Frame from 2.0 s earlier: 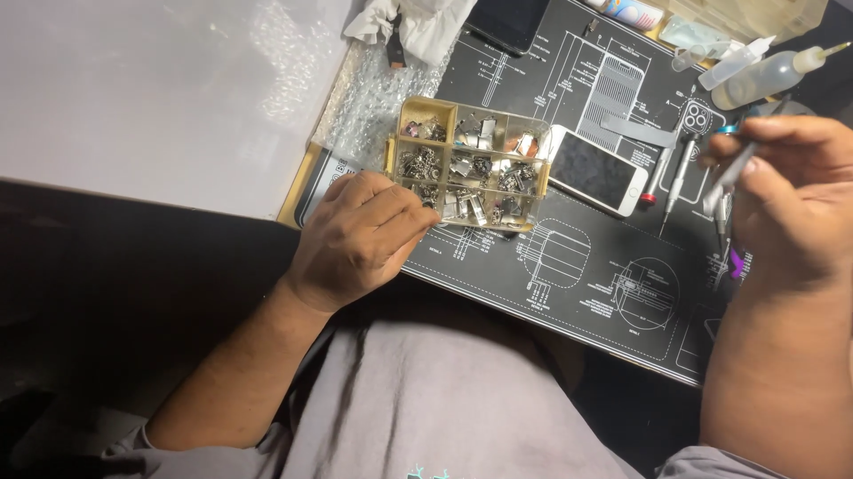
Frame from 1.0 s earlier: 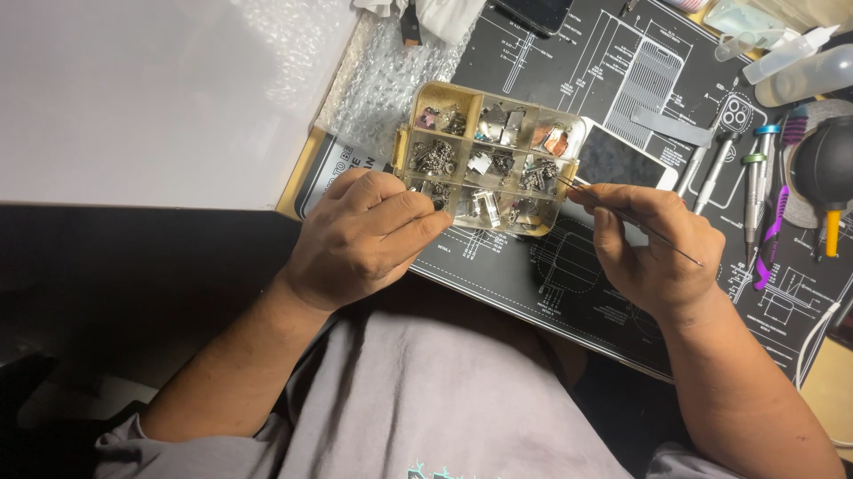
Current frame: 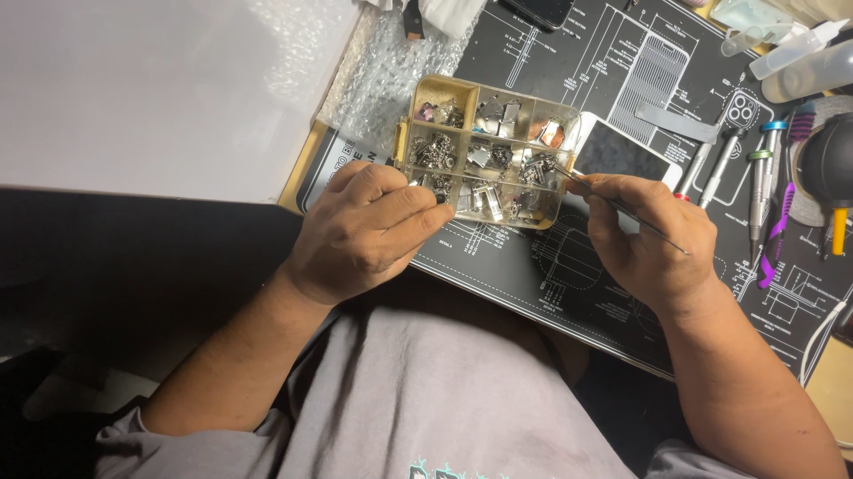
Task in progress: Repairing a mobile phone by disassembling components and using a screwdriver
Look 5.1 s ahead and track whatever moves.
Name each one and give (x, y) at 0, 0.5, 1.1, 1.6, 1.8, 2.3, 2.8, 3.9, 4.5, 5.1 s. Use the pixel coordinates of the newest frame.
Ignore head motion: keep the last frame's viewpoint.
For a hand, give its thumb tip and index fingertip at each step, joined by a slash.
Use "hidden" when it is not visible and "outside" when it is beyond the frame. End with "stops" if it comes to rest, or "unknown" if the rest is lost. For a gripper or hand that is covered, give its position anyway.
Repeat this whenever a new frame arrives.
clear compartment parts box: (488, 152) (501, 159) outside outside outside outside outside outside hidden hidden
black metal tweezers: (621, 208) (726, 170) (834, 146) outside outside hidden hidden hidden hidden hidden
white smartphone: (626, 156) (626, 156) (626, 156) (626, 156) (626, 156) (626, 156) (625, 171) (602, 200) (619, 190) (597, 179)
red-capped screwdriver: (694, 166) (694, 166) (694, 166) (694, 166) (694, 166) (694, 166) (694, 166) (727, 159) (760, 177) (736, 155)
left hand: (423, 199)/(448, 210) (443, 202)/(439, 209) (593, 38)/(597, 26) outside outside outside (604, 217)/(640, 139) (563, 219)/(610, 164) (583, 221)/(619, 162) (545, 187)/(592, 144)
right hand: (602, 198)/(603, 187) (687, 158)/(684, 152) (737, 120)/(732, 124) (791, 147)/(789, 149) (842, 180)/(836, 170) (843, 152)/(842, 151) (783, 173)/(795, 156) (721, 188)/(735, 192) (792, 168)/(774, 133) (717, 168)/(706, 156)

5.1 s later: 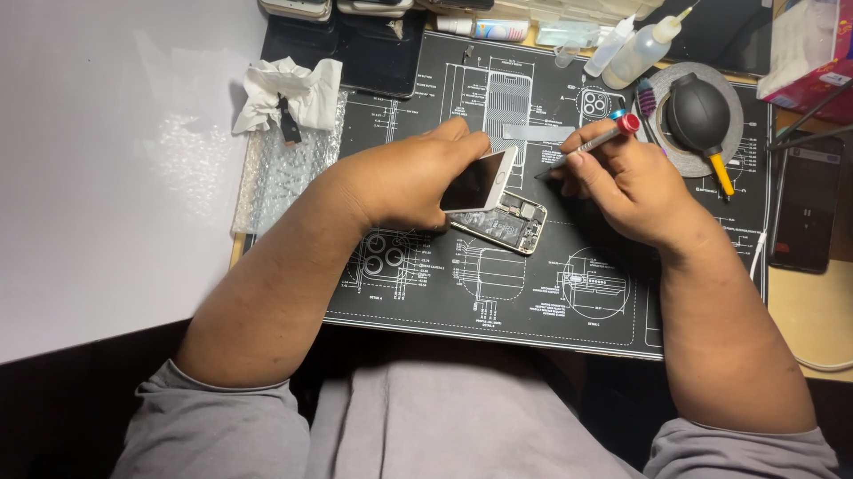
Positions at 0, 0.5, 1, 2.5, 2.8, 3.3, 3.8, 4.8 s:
red-capped screwdriver: (590, 144) (577, 145) (585, 142) (613, 222) (612, 228) (592, 226) (577, 211) (575, 211)
left hand: (442, 221)/(465, 175) (433, 229)/(478, 157) (433, 232)/(476, 155) (431, 227)/(471, 162) (432, 226)/(472, 162) (436, 219)/(465, 170) (439, 217)/(462, 173) (434, 214)/(460, 175)
right hand: (577, 160)/(569, 152) (556, 156)/(553, 142) (559, 149)/(557, 135) (581, 224)/(582, 215) (582, 228)/(585, 218) (559, 230)/(562, 222) (554, 226)/(602, 175) (571, 220)/(611, 211)

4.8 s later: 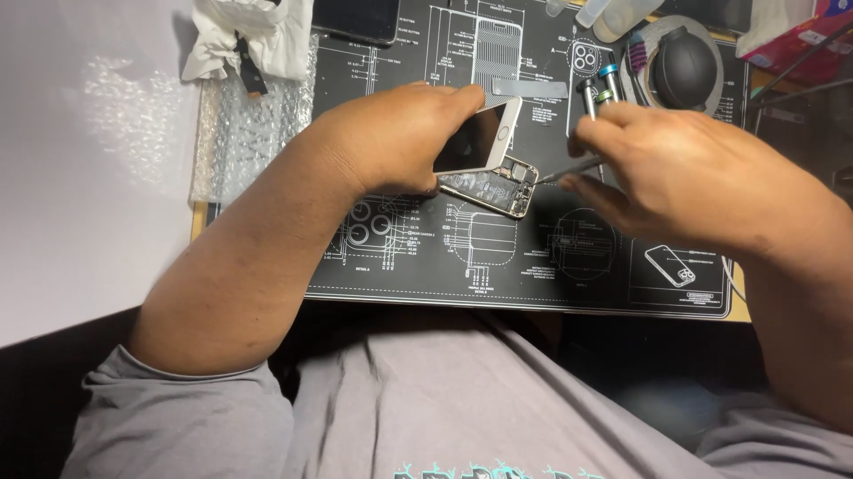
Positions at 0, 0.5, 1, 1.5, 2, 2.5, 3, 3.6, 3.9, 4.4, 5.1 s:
white smartphone: (481, 161) (482, 161) (481, 159) (485, 158) (475, 135) (477, 140) (467, 145) (455, 146) stops
red-capped screwdriver: (576, 169) (557, 175) (568, 163) (651, 141) (583, 134) hidden hidden hidden hidden hidden hidden
left hand: (427, 175)/(454, 131) (429, 178)/(455, 131) (430, 176)/(458, 128) (428, 174)/(456, 129) (424, 164)/(448, 110) (431, 184)/(464, 110) (440, 179)/(454, 99) (408, 167)/(418, 121) (410, 173)/(424, 123) (401, 177)/(423, 118) (406, 179)/(409, 130)
right hand: (573, 179)/(613, 168) (567, 171)/(606, 176) (561, 170)/(592, 162) (650, 137)/(664, 125) (595, 161)/(599, 152) (502, 179)/(501, 129) (484, 183)/(473, 151) (478, 185)/(463, 154) (471, 186)/(449, 156) stops

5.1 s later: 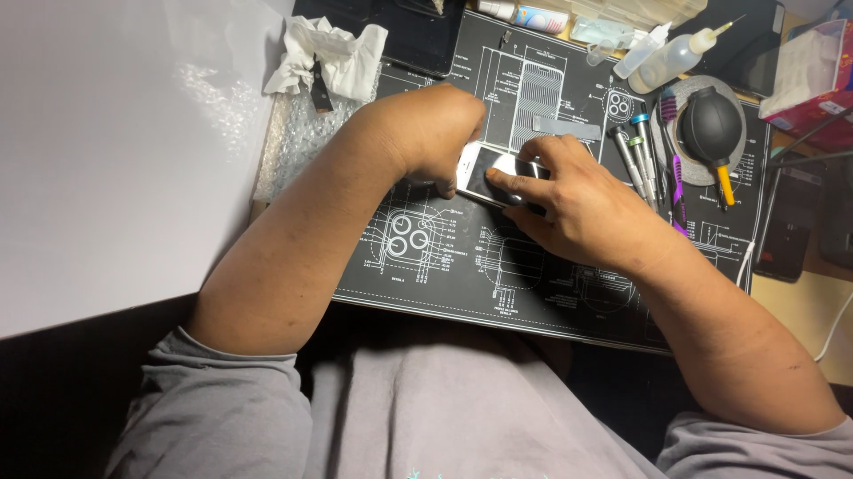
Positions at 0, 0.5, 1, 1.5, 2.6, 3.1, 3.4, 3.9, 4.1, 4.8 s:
white smartphone: (493, 176) (497, 176) (499, 182) (527, 166) (542, 126) (540, 124) (540, 126) (539, 119) (545, 119) (569, 105)
left hand: (445, 201)/(453, 158) (460, 206)/(468, 147) (459, 209)/(483, 151) (500, 170)/(509, 169) (508, 121)/(534, 109) (504, 117)/(530, 108) (503, 117)/(531, 108) (506, 119)/(534, 109) (519, 123)/(539, 114) (564, 118)/(574, 102)
right hand: (511, 216)/(489, 180) (513, 211)/(483, 179) (507, 227)/(486, 184) (561, 198)/(523, 163) (583, 141)/(564, 116) (582, 140)/(565, 112) (582, 139)/(563, 113) (577, 131)/(563, 113) (573, 125)/(560, 109) (572, 116)/(578, 101)

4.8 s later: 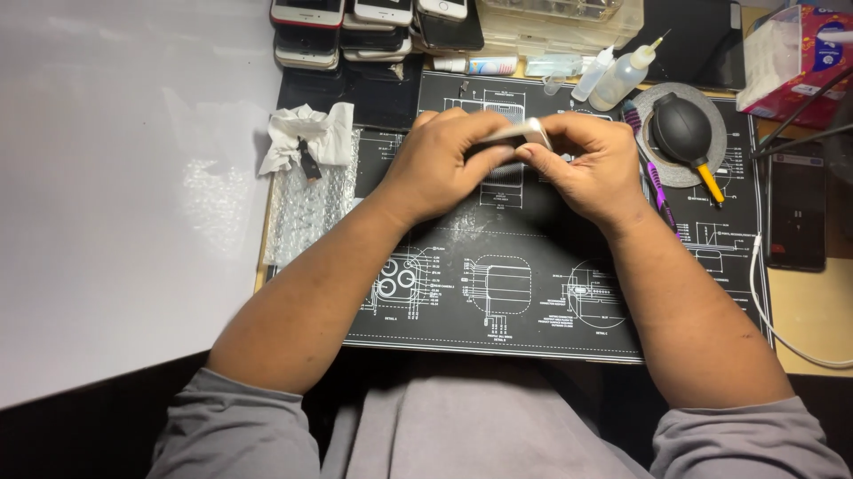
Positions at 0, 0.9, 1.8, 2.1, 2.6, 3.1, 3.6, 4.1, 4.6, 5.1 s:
white smartphone: (513, 137) (509, 169) (508, 163) (503, 162) (507, 170) (509, 171) (507, 170) (509, 165) (514, 166) (511, 153)
left hand: (510, 150)/(516, 134) (493, 174)/(510, 160) (483, 172)/(500, 166) (482, 164)/(494, 171) (483, 166)/(501, 163) (481, 160)/(497, 171) (480, 159)/(463, 175) (474, 150)/(445, 165) (470, 190)/(482, 164) (500, 123)/(515, 111)
right hand: (520, 146)/(523, 132) (534, 174)/(523, 153) (529, 166)/(528, 161) (529, 167)/(524, 163) (532, 164)/(523, 161) (530, 163)/(527, 163) (522, 162)/(540, 168) (531, 154)/(523, 140) (534, 162)/(525, 144) (531, 169)/(526, 148)

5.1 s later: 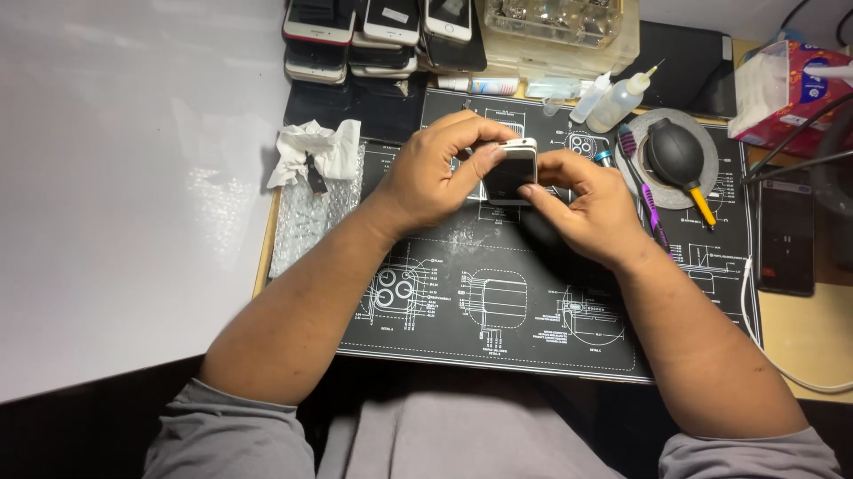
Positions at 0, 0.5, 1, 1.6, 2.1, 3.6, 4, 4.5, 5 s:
white smartphone: (510, 173) (508, 152) (512, 185) (516, 186) (525, 200) (510, 190) (505, 195) (505, 196) (493, 191)
left hand: (501, 145)/(515, 134) (532, 184)/(510, 100) (513, 207)/(545, 143) (514, 208)/(545, 142) (516, 220)/(557, 162) (467, 203)/(496, 163) (458, 202)/(492, 167) (459, 198)/(492, 165) (461, 203)/(484, 167)
right hand: (529, 189)/(525, 168) (518, 200)/(521, 188) (544, 181)/(534, 173) (547, 173)/(541, 180) (550, 180)/(550, 194) (566, 196)/(554, 173) (533, 221)/(526, 178) (529, 224)/(524, 186) (524, 217)/(526, 193)

